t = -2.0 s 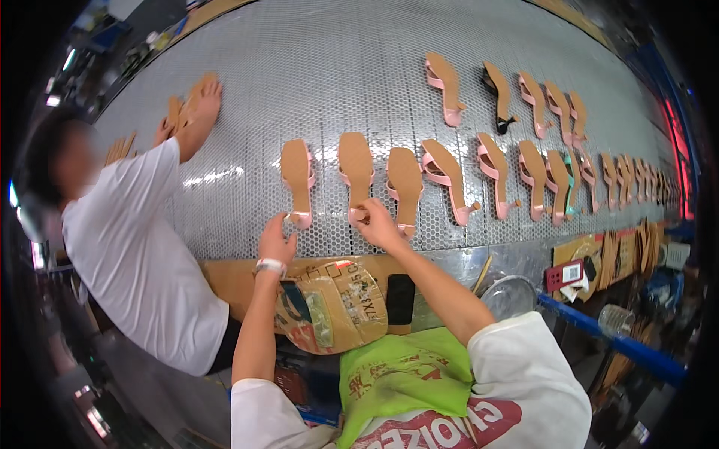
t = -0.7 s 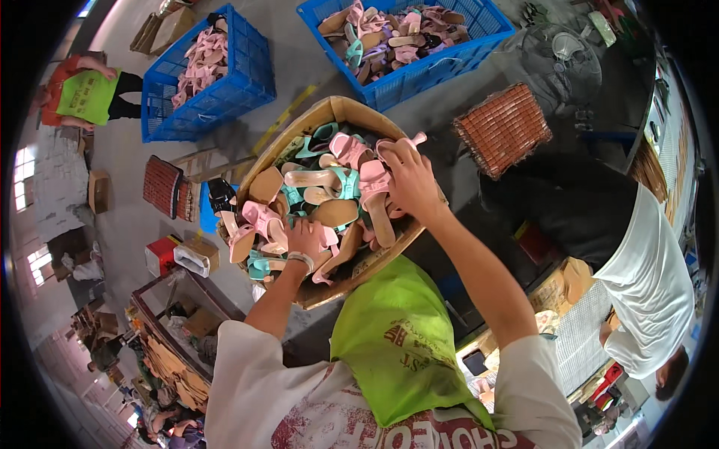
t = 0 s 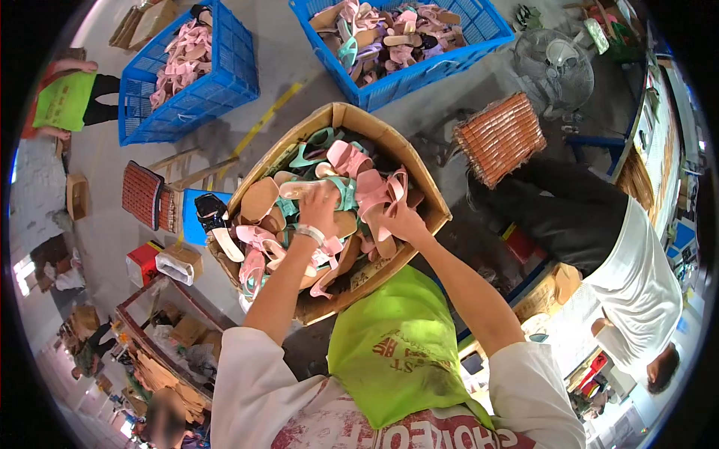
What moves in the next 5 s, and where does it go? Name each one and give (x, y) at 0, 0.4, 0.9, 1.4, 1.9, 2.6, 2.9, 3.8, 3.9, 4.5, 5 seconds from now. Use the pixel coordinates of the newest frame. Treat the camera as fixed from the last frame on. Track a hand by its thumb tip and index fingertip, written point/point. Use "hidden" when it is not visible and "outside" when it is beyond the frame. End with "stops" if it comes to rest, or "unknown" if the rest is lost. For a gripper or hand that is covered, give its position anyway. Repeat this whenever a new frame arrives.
pink heeled sandal: hidden hidden hidden hidden hidden (422, 258) (473, 292) (500, 423) (499, 426) (487, 428) (491, 422)
pink heeled sandal: (395, 196) (378, 197) (382, 201) (384, 193) (391, 211) (442, 272) (498, 314) (479, 437) (478, 444) (501, 426) (506, 415)
pink heeled sandal: (375, 211) (375, 228) (374, 237) (377, 235) (413, 218) (428, 244) (486, 280) (489, 428) (486, 435) (489, 417) (520, 405)
turquoise heeled sandal: (320, 191) (327, 201) (329, 209) (335, 205) (341, 205) (328, 217) (371, 217) (560, 381) (554, 388) (544, 360) (546, 372)
turquoise heeled sandal: hidden hidden hidden hidden hidden (333, 227) (339, 207) (539, 331) (542, 346) (535, 317) (538, 329)
left hand: (334, 221)/(331, 191) (325, 224)/(314, 212) (328, 228)/(317, 210) (325, 228)/(311, 211) (322, 228)/(315, 209) (305, 245)/(303, 216) (345, 257)/(343, 233) (548, 392)/(549, 384) (545, 396)/(548, 389) (545, 361)/(551, 366) (541, 380)/(545, 383)
right hand: (379, 218)/(392, 213) (380, 216)/(402, 196) (372, 218)/(391, 209) (377, 216)/(389, 212) (382, 231)/(396, 227) (424, 292)/(439, 263) (471, 338)/(483, 308) (479, 441)/(481, 436) (476, 447)/(478, 443) (500, 426)/(493, 425) (488, 419)/(484, 423)

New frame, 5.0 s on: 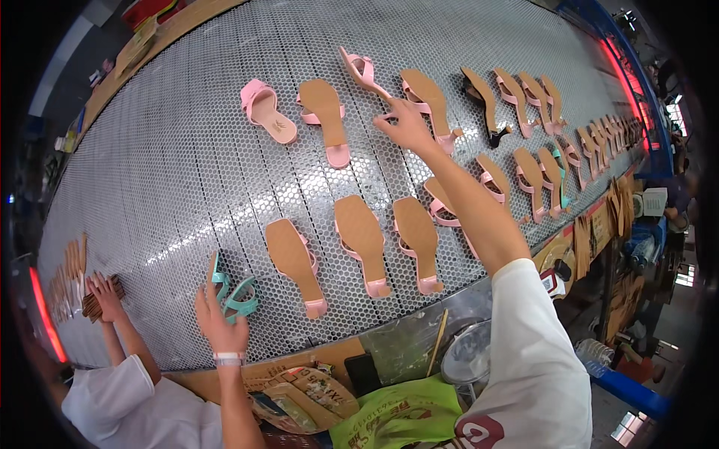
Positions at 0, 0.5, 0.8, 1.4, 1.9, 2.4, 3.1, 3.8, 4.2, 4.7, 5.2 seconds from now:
pink heeled sandal: (366, 79) (370, 97) (378, 112) (393, 116) stops
pink heeled sandal: (324, 118) (324, 118) (324, 118) (330, 115) (343, 129) stops
pink heeled sandal: (267, 110) (259, 111) (259, 127) (281, 137) (285, 144) stops
turquoise heeled sandal: (215, 283) (213, 292) (213, 292) (213, 292) (213, 292) (221, 293) (211, 283) (227, 293) stops
turquoise heeled sandal: (239, 301) (240, 302) (241, 303) (242, 304) (242, 304) (255, 288) (278, 246) (396, 180) stops
left hand: (235, 308)/(213, 282) (290, 127)/(262, 124) (273, 157)/(255, 153) (294, 183)/(283, 185) (226, 269)/(210, 246) (219, 328)/(212, 325) (213, 324)/(208, 320) (213, 382)/(204, 376) outside outside outside
right hand: (379, 121)/(390, 99) (380, 134)/(379, 129) (394, 137)/(399, 132) (336, 153)/(336, 148) (307, 276)/(302, 261) (222, 327)/(246, 316) (260, 293)/(265, 285) (289, 318)/(294, 304) (295, 398)/(294, 394) outside outside

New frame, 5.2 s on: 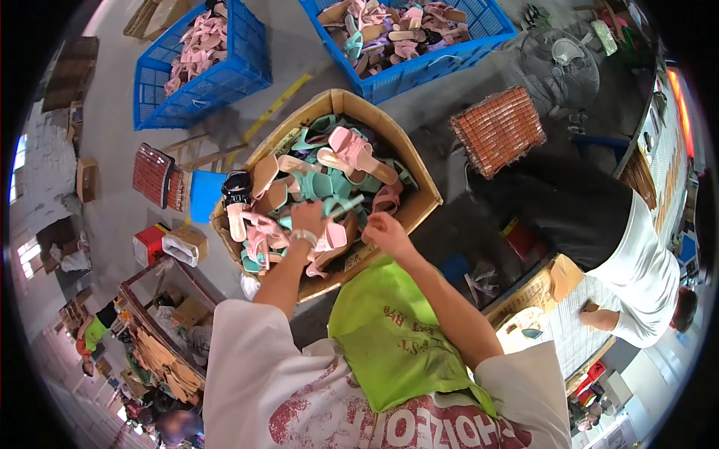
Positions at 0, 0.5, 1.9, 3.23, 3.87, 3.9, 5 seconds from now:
pink heeled sandal: (362, 155) (362, 155) (363, 183) (478, 416) (469, 415) (470, 412) (467, 400)
turquoise heeled sandal: hidden hidden (331, 184) (501, 394) (475, 399) (475, 397) (490, 386)
turquoise heeled sandal: hidden hidden (321, 253) (564, 371) (528, 355) (527, 354) (515, 360)
turquoise heeled sandal: hidden hidden (296, 201) (531, 436) (514, 397) (514, 396) (506, 412)
left hand: (327, 227)/(321, 207) (316, 229)/(309, 206) (287, 247)/(297, 214) (533, 421)/(544, 416) (519, 384)/(522, 379) (519, 384)/(523, 378) (485, 401)/(489, 401)
right hand: (366, 231)/(369, 220) (350, 212)/(358, 206) (353, 180)/(355, 165) (487, 437)/(489, 436) (477, 427)/(477, 425) (478, 424)/(477, 422) (469, 409)/(468, 414)

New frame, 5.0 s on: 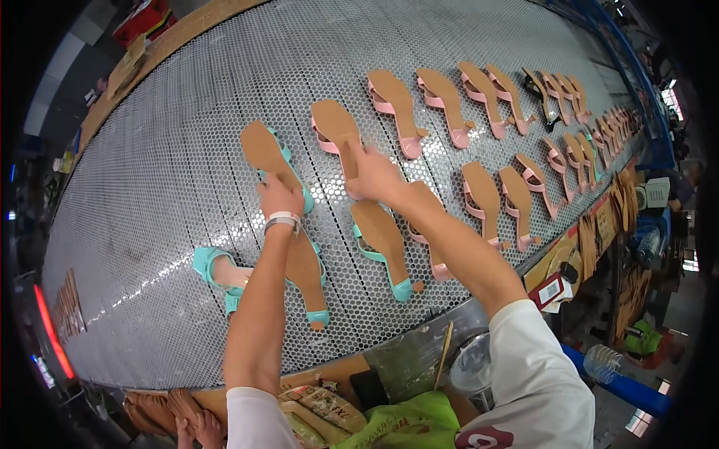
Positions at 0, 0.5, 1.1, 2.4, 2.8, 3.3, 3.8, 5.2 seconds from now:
pink heeled sandal: (338, 135) (346, 126) (358, 133) (358, 133) (358, 133) (358, 133) hidden hidden
turquoise heeled sandal: (273, 163) (282, 149) (293, 162) (293, 162) (293, 162) (293, 162) hidden hidden
turquoise heeled sandal: (235, 303) (235, 303) (221, 340) (232, 335) (212, 356) (225, 431) hidden hidden
left hand: (295, 189)/(280, 178) (301, 186)/(291, 175) (239, 346)/(215, 339) (246, 356)/(241, 358) (247, 372)/(243, 374) outside outside outside
right hand: (352, 185)/(355, 146) (355, 163)/(358, 158) (258, 311)/(252, 283) (221, 285)/(224, 267) (310, 396)/(310, 389) outside outside outside

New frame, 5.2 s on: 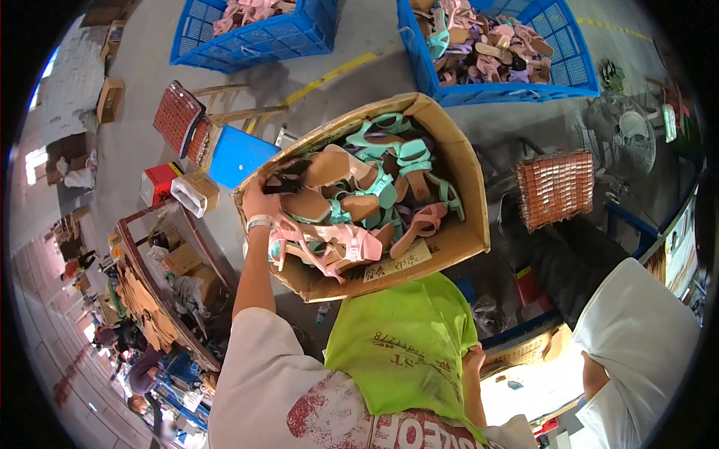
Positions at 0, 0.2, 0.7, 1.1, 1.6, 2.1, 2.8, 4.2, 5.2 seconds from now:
black heeled sandal: (285, 181) (297, 197) (301, 209) (303, 227) (299, 220) (295, 224) (301, 179) outside (492, 447)
turquoise heeled sandal: hidden hidden hidden hidden hidden hidden hidden outside (475, 432)
pink heeled sandal: hidden hidden hidden hidden hidden hidden hidden (481, 438) (494, 421)
left hand: (277, 194)/(263, 180) (283, 212)/(284, 191) (291, 211)/(294, 186) (294, 209)/(295, 187) (289, 210)/(296, 192) (283, 215)/(291, 201) (281, 213)/(286, 177) (473, 447)/(480, 444) (490, 426)/(496, 426)
right hand: (472, 345)/(471, 342) (458, 338)/(456, 335) (447, 320)/(445, 318) (449, 304)/(447, 304) (453, 303)/(451, 303) (466, 314)/(463, 314) outside outside/(473, 448) (476, 427)/(468, 429)

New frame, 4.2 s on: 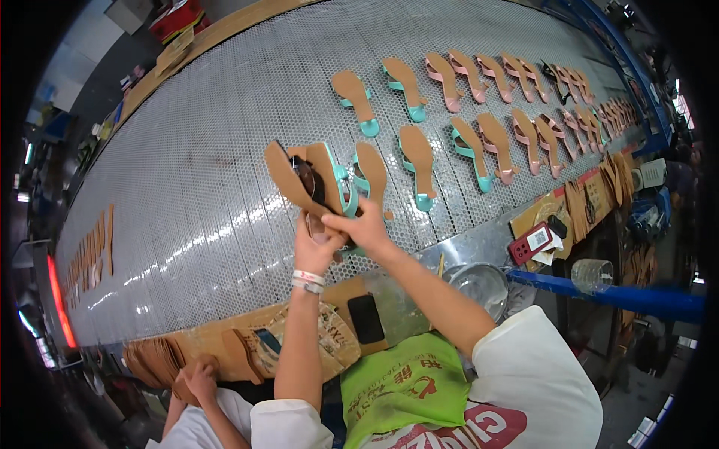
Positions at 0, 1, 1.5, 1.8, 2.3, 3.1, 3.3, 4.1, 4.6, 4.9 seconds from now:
black heeled sandal: (299, 183) (260, 153) (239, 167) (217, 210) (220, 236) (305, 181) (306, 183) (312, 179) (306, 320) hidden
turquoise heeled sandal: (335, 185) (308, 111) (304, 118) (302, 115) (303, 111) (303, 111) (303, 111) (303, 111) hidden hidden
pink heeled sandal: (309, 196) (273, 148) (265, 181) (265, 181) (265, 181) (265, 181) (263, 181) (260, 138) (334, 141) (334, 141)
left hand: (339, 232)/(310, 206) (283, 170)/(270, 169) (255, 188)/(244, 187) (226, 242)/(216, 239) (223, 279)/(216, 273) (298, 226)/(283, 210) (270, 207)/(266, 201) (276, 157)/(274, 149) (295, 414)/(290, 410) outside
right hand: (325, 220)/(331, 212) (309, 130)/(323, 114) (301, 167)/(307, 150) (309, 151)/(310, 139) (291, 217)/(291, 206) (318, 225)/(323, 213) (320, 229)/(320, 219) (324, 229)/(325, 222) (296, 358)/(291, 355) outside

